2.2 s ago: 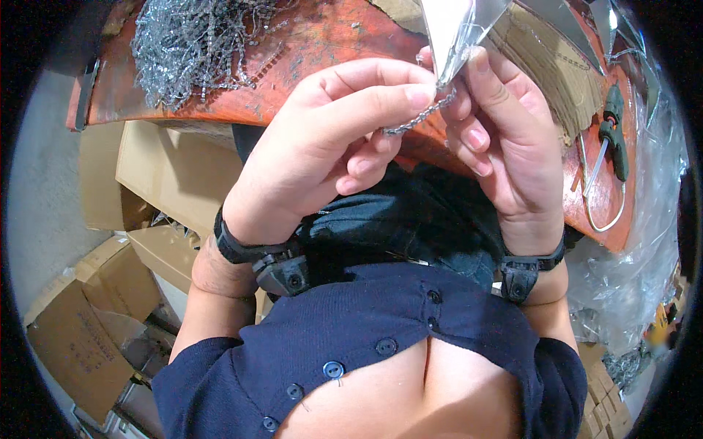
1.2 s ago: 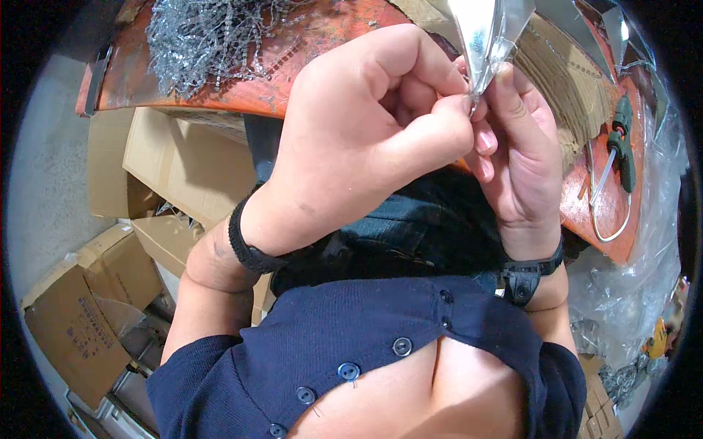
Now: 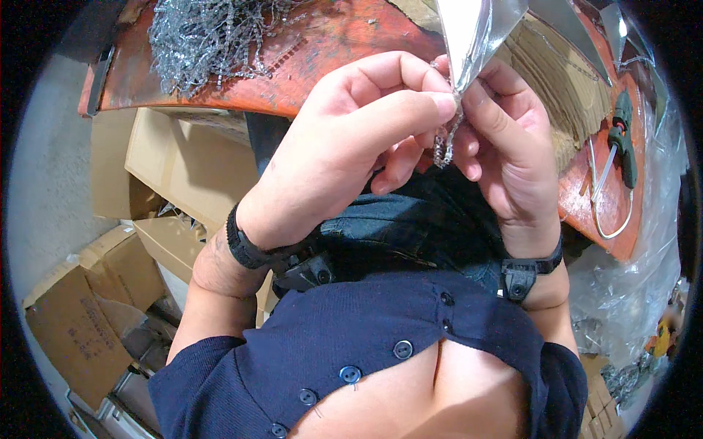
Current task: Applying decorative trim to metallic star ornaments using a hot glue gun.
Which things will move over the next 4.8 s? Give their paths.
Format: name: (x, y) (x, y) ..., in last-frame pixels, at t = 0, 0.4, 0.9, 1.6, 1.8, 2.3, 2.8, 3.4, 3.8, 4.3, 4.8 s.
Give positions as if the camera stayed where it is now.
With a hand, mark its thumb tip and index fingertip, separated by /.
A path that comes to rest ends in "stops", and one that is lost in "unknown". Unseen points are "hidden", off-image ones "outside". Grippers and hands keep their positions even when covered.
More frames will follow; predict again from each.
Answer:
large silver metallic star: (476, 20) (476, 18) (471, 27) (476, 17) (471, 12) (479, 20) (469, 24) (440, 30) (429, 33) (449, 42) (460, 30)
silver beaded trim strand: (446, 137) (457, 112) (449, 125) (466, 147) (469, 171) (451, 174) (444, 106) (391, 101) (408, 108) (434, 129) (421, 156)
left hand: (438, 91)/(437, 101) (439, 113)/(425, 98) (435, 117)/(426, 101) (439, 150)/(429, 139) (437, 158)/(427, 144) (447, 152)/(439, 153) (436, 124)/(423, 84) (389, 105)/(384, 87) (387, 100)/(395, 92) (407, 107)/(424, 106) (402, 159)/(423, 129)
right hand: (471, 80)/(438, 58) (469, 83)/(437, 57) (461, 86)/(432, 60) (496, 126)/(504, 107) (520, 176)/(529, 172) (618, 215)/(624, 169) (463, 254)/(476, 214) (597, 108)/(543, 100) (444, 75)/(419, 61) (464, 79)/(438, 66) (563, 147)/(589, 145)

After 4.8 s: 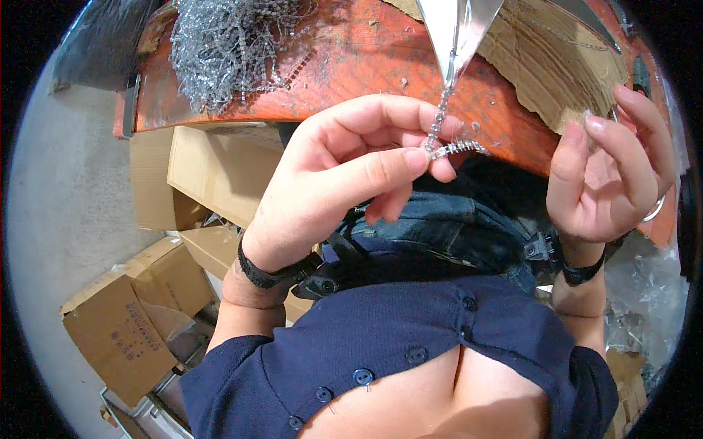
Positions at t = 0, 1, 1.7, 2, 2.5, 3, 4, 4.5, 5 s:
large silver metallic star: (457, 15) outside outside outside outside (511, 2) (498, 2) outside outside
silver beaded trim strand: (442, 147) (457, 162) (552, 216) (556, 227) (601, 193) (592, 185) (592, 212) (608, 230) (616, 179)
left hand: (421, 152)/(442, 121) (353, 164)/(338, 92) unknown
right hand: (587, 123)/(608, 115) (477, 174)/(459, 142) (543, 229)/(550, 212) (544, 290)/(553, 261) (606, 207)/(625, 150) (620, 230)/(637, 179) (605, 341)/(624, 338) (589, 340)/(599, 357) unknown

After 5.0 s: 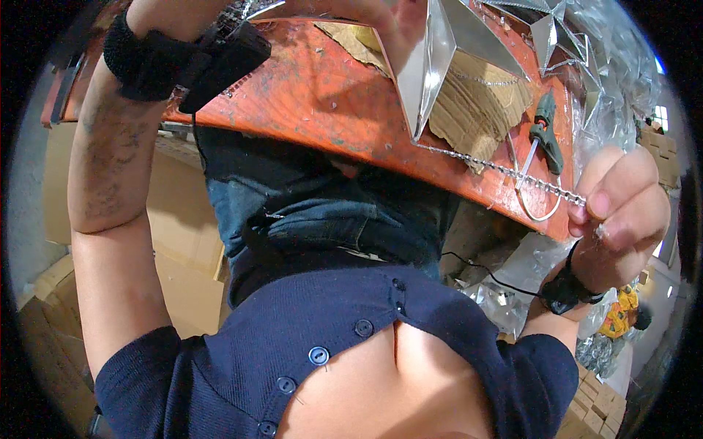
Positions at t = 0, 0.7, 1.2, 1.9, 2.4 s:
large silver metallic star: (432, 22) (438, 10) (453, 3) outside (452, 7)
silver beaded trim strand: (505, 171) (473, 96) (448, 66) (446, 43) (489, 51)
left hand: (406, 31)/outside (397, 36)/outside (412, 30)/outside (428, 43)/outside (434, 43)/outside
right hand: (596, 239)/(609, 241) (568, 88)/(542, 36) (486, 16)/(495, 8) outside outside/(350, 3)

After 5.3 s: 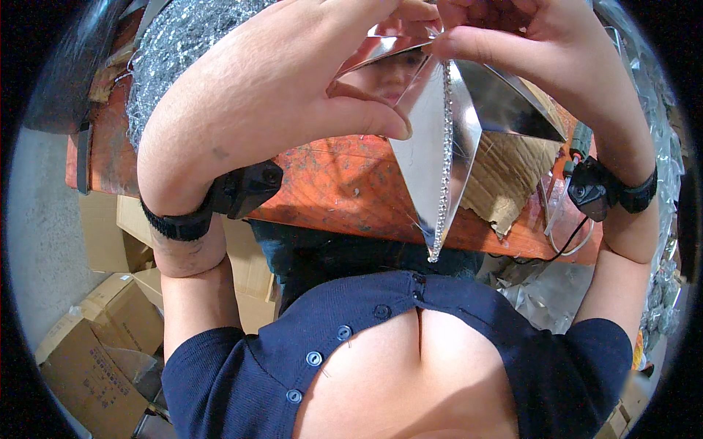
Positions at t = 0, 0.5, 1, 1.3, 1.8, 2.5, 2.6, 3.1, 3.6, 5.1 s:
large silver metallic star: (442, 64) (436, 61) (441, 54) (439, 60) (437, 59) (445, 67) (444, 67) (449, 67) (427, 50) (436, 52)
silver beaded trim strand: (447, 151) (444, 150) (445, 146) (443, 152) (442, 151) (442, 160) (440, 155) (435, 139) (337, 118) (335, 40)
dark green hot glue gun: (579, 148) (579, 148) (579, 148) (579, 148) (579, 148) (579, 148) (579, 148) (579, 148) (579, 148) (633, 83)
left hand: (394, 130)/outside (395, 140)/outside (396, 130)/outside (407, 149)/outside (379, 116)/outside (393, 116)/outside (394, 120)/outside (390, 106)/outside (368, 76)/outside (370, 245)/(352, 208)
right hand: (448, 45)/(476, 38) (433, 39)/(441, 30) outside (540, 162)/(514, 82) (482, 205)/(457, 138) (462, 268)/(448, 200) (460, 259)/(444, 196) (440, 262)/(429, 236) (512, 181)/(511, 126) (606, 109)/(607, 74)

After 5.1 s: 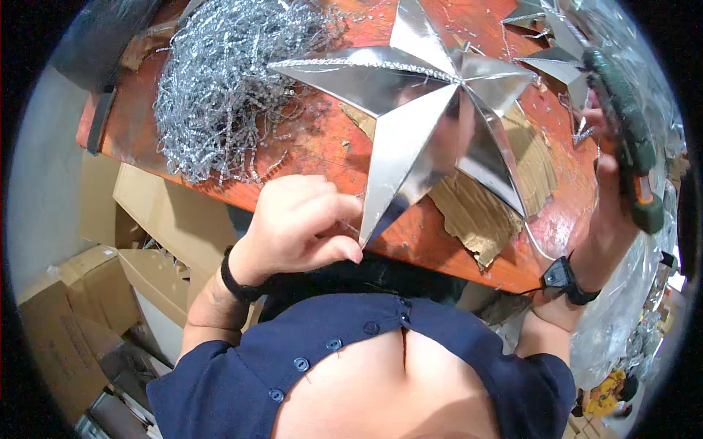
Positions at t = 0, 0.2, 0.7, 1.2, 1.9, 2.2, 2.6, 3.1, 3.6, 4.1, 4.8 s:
large silver metallic star: (453, 90) (457, 90) (466, 93) (472, 94) stops
dark green hot glue gun: (624, 132) (571, 150) (551, 150) (562, 153) (550, 151) (540, 154) (574, 155) (573, 132) (563, 160) (550, 161) (542, 176)
left hand: (366, 253)/(354, 218) (370, 255)/(361, 225) (367, 240)/(366, 221) (364, 238)/(366, 220) stops
right hand: (596, 155)/(603, 124) (570, 195)/(583, 139) (561, 197)/(561, 144) (588, 174)/(568, 151) (546, 187)/(545, 161) (551, 175)/(551, 145) (594, 167)/(595, 143) (603, 189)/(570, 130) (564, 167)/(575, 138) (550, 179)/(555, 156) (538, 191)/(552, 169)

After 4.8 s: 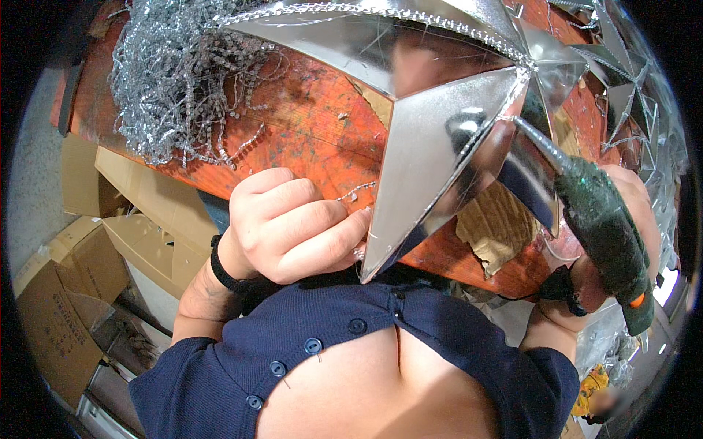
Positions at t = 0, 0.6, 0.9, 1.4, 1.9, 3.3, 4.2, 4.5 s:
large silver metallic star: (521, 74) (524, 71) (523, 69) (520, 66) (518, 64) (491, 116) (372, 236) (459, 296)
silver beaded trim strand: (396, 12) (400, 11) (402, 10) (476, 17) hidden hidden hidden hidden
dark green hot glue gun: (599, 225) (573, 251) (554, 269) (521, 318) (501, 317) (506, 346) (539, 352) (567, 368)
right hand: (578, 225)/(593, 195) (544, 259)/(579, 231) (529, 290)/(574, 250) (541, 306)/(548, 274) (543, 316)/(538, 280) (463, 372)/(511, 318) (488, 377)/(569, 342) (501, 413)/(571, 328)

